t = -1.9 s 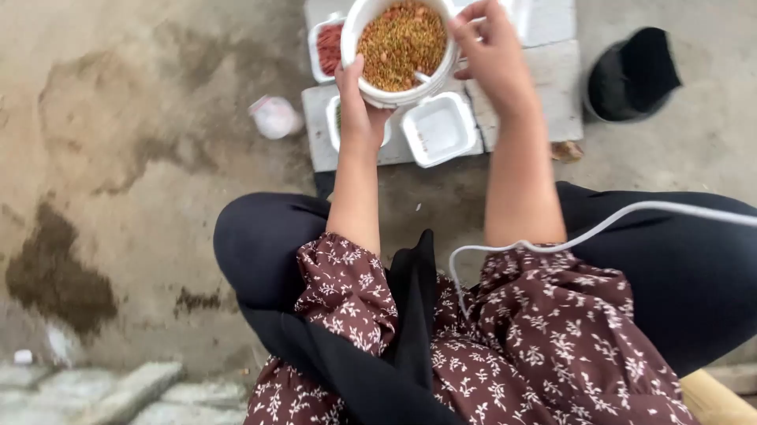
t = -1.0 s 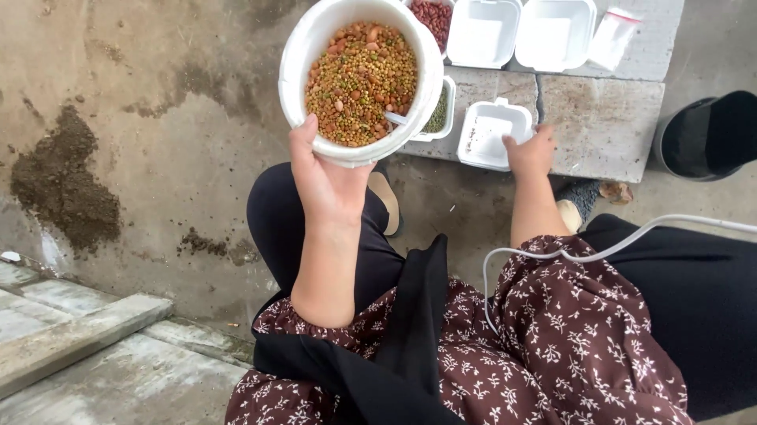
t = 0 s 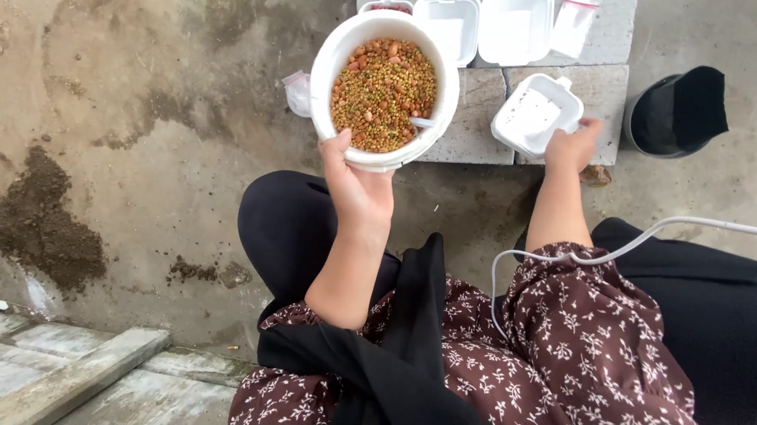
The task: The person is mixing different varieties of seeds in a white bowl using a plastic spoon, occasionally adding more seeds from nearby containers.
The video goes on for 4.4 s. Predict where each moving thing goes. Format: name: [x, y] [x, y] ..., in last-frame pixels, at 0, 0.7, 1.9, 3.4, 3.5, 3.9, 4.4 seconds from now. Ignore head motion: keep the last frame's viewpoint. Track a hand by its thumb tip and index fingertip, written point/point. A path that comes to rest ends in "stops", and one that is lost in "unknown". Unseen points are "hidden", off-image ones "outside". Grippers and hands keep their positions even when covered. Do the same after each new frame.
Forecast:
white bowl of mixed seeds: [384, 90] [390, 97] [388, 72] [219, 94] [207, 95] [255, 72] [272, 67]
white plastic spoon: [421, 123] [426, 129] [438, 106] [271, 114] [258, 120] [301, 109] [317, 106]
white foam tray with dark specks: [537, 116] [519, 134] [513, 149] [513, 149] [513, 149] [513, 149] hidden
white foam tray: hidden hidden outside [581, 124] [561, 134] [513, 140] [560, 118]
left hand: [347, 125]/[335, 108] [356, 126]/[336, 116] [337, 118]/[322, 83] [191, 157]/[201, 107] [188, 158]/[201, 110] [220, 129]/[237, 90] [236, 122]/[250, 78]
right hand: [557, 133]/[577, 126] [552, 130]/[558, 132] outside [613, 106]/[615, 93] [594, 109]/[593, 96] [531, 129]/[537, 105] [587, 133]/[596, 116]

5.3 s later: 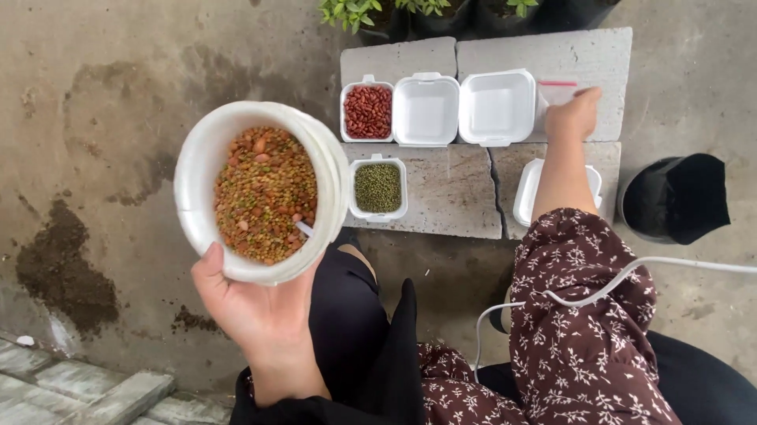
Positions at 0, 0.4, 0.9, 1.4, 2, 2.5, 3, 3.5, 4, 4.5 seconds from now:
white bowl of mixed seeds: [261, 192] [241, 203] [252, 212] [260, 204] [222, 212] [165, 246] [125, 275] [137, 273] stops
white plastic spoon: [304, 228] [287, 235] [300, 243] [303, 236] [272, 249] [218, 266] [178, 284] [190, 286] stops
white foam tray: [546, 192] [546, 192] [550, 187] [598, 99] [578, 102] [572, 107] stops
small zip bag with red strip: [554, 102] [613, 101] [557, 181] [595, 97] [573, 99] [566, 104] stops
foam tray of green mung beans: [377, 188] [377, 188] [377, 188] [377, 188] [377, 188] [378, 182] [385, 180] [377, 169] [379, 161] [383, 157]
left hand: [216, 244]/[235, 181] [194, 265]/[220, 193] [204, 277]/[231, 202] [215, 260]/[235, 185] [175, 275]/[195, 209] [119, 311]/[149, 242] [88, 341]/[115, 277] [99, 337]/[126, 272] stops
right hand: [561, 116]/[576, 100] [603, 107]/[610, 93] [564, 195]/[594, 184] [643, 111]/[640, 86] [616, 108]/[664, 82] [410, 180]/[413, 171] [418, 185]/[423, 170] [406, 180]/[405, 167] [404, 175]/[406, 162] [404, 168]/[404, 158]

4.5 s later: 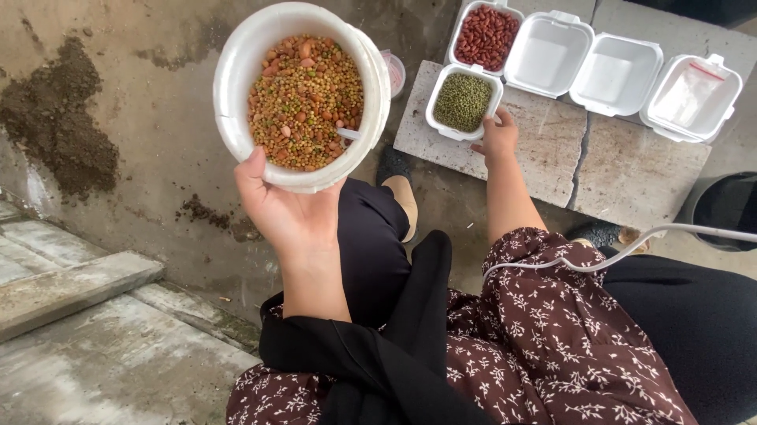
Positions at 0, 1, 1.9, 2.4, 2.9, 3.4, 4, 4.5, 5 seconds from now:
white bowl of mixed seeds: [302, 97] [570, 124] [564, 132] [551, 135] [535, 130] [525, 124] [521, 121] stops
white plastic spoon: [347, 133] [607, 182] [586, 158] [594, 151] [584, 152] [569, 138] [573, 138] [559, 139] [553, 148]
foam tray of green mung beans: [462, 102] [457, 116] stops
left hand: [261, 150]/[270, 97] [514, 159]/[504, 118] [521, 165]/[503, 130] [507, 166]/[487, 127] [492, 164]/[469, 125] [483, 161]/[456, 121] [478, 158]/[453, 121] [481, 156]/[454, 120] [472, 155]/[450, 120]
right hand: [489, 117]/[489, 108] [600, 196]/[642, 179] [588, 156]/[596, 150] [613, 169]/[605, 155] [629, 149]/[612, 145] [624, 122]/[601, 123] [637, 118]/[611, 121] [619, 116]/[593, 121] [612, 122]/[587, 127]

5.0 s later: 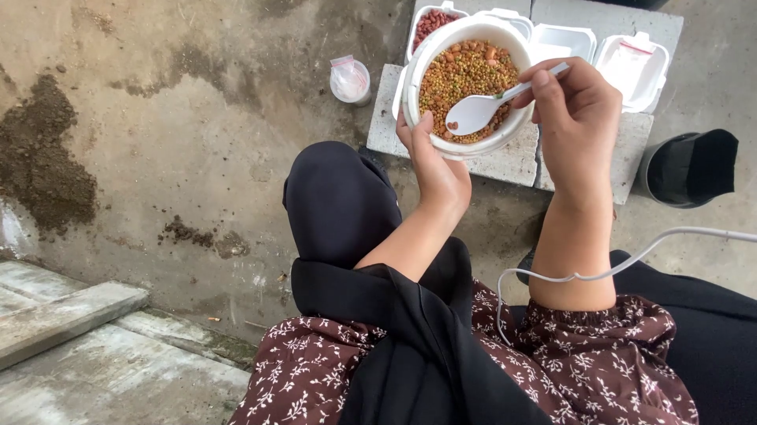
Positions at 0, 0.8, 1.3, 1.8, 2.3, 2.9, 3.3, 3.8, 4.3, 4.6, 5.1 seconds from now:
white bowl of mixed seeds: [467, 86] [465, 87] [441, 83] [403, 79] [426, 74] [459, 92] [455, 85] [466, 85] stops
white plastic spoon: [497, 100] [488, 107] [578, 55] [524, 63] [606, 1] [535, 52] [540, 47] [527, 55] [544, 61] [531, 63] [510, 64]
left hand: [429, 120]/[408, 95] [427, 118]/[410, 98] [400, 114]/[395, 96] [367, 107]/[372, 89] [392, 115]/[373, 92] [409, 128]/[396, 97] [409, 126]/[390, 95] [418, 124]/[398, 92] [424, 125]/[404, 89] [424, 124]/[405, 90] [422, 119]/[404, 86]
right hand: [541, 68]/[522, 77] [528, 75]/[512, 86] [634, 42]/[616, 50] [546, 66]/[535, 60] outside/[645, 7] [580, 67]/[565, 62] [598, 56]/[582, 55] [594, 40]/[572, 48] [602, 52]/[588, 58] [589, 50]/[573, 58] [567, 42]/[551, 50]

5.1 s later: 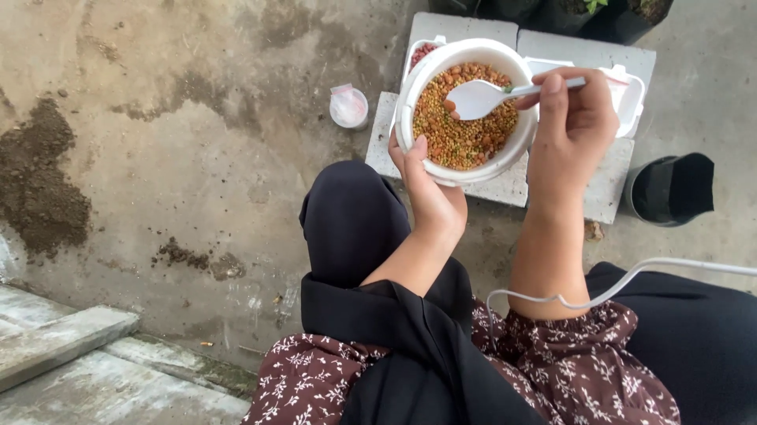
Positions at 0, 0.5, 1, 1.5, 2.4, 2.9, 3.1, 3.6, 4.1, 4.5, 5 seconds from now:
white bowl of mixed seeds: [466, 112] [465, 112] [422, 106] [464, 106] [452, 98] [416, 103] [420, 100] [466, 101] [502, 112] stops
white plastic spoon: [505, 93] [532, 91] [583, 72] [527, 69] [632, 70] [519, 101] [510, 101] [518, 97] [538, 86] [563, 95] [550, 104]
left hand: [424, 142]/[405, 113] [421, 142]/[403, 117] [386, 137]/[371, 117] [417, 138]/[411, 110] [410, 133]/[406, 105] [379, 132]/[382, 108] [383, 130]/[386, 108] [417, 130]/[418, 108] [452, 144]/[433, 109] [449, 147]/[432, 110] [446, 146]/[430, 105]
right hand: [556, 76]/[541, 82] [593, 73]/[573, 83] [642, 64]/[615, 73] [587, 57]/[568, 63] [699, 70]/[670, 75] [539, 109]/[529, 103] [524, 110]/[521, 102] [715, 16]/[687, 48] [548, 108]/[539, 111] [590, 133]/[576, 131] [586, 124]/[565, 135]

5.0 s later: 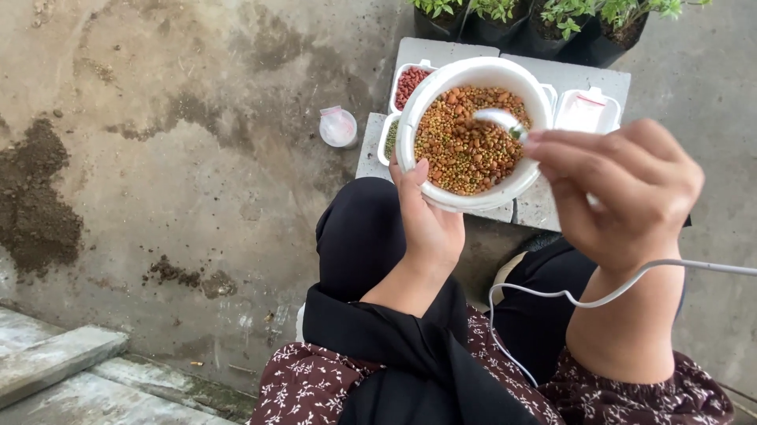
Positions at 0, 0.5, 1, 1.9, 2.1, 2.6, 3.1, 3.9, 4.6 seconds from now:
white bowl of mixed seeds: [474, 135] [485, 138] [487, 138] stops
white plastic spoon: [515, 128] [516, 99] [532, 99] [552, 94] [562, 95] [541, 96] [541, 95] [549, 96] [568, 88]
left hand: [425, 165]/[411, 126] [439, 168]/[421, 130] [442, 167]/[424, 134] stops
right hand: [548, 147]/[530, 156] [551, 104]/[540, 105] [589, 84]/[565, 86] [598, 85]/[579, 93] [612, 84]/[590, 90] [592, 87]/[568, 92] [599, 77]/[575, 81] [609, 74]/[585, 78] [635, 67]/[605, 75]

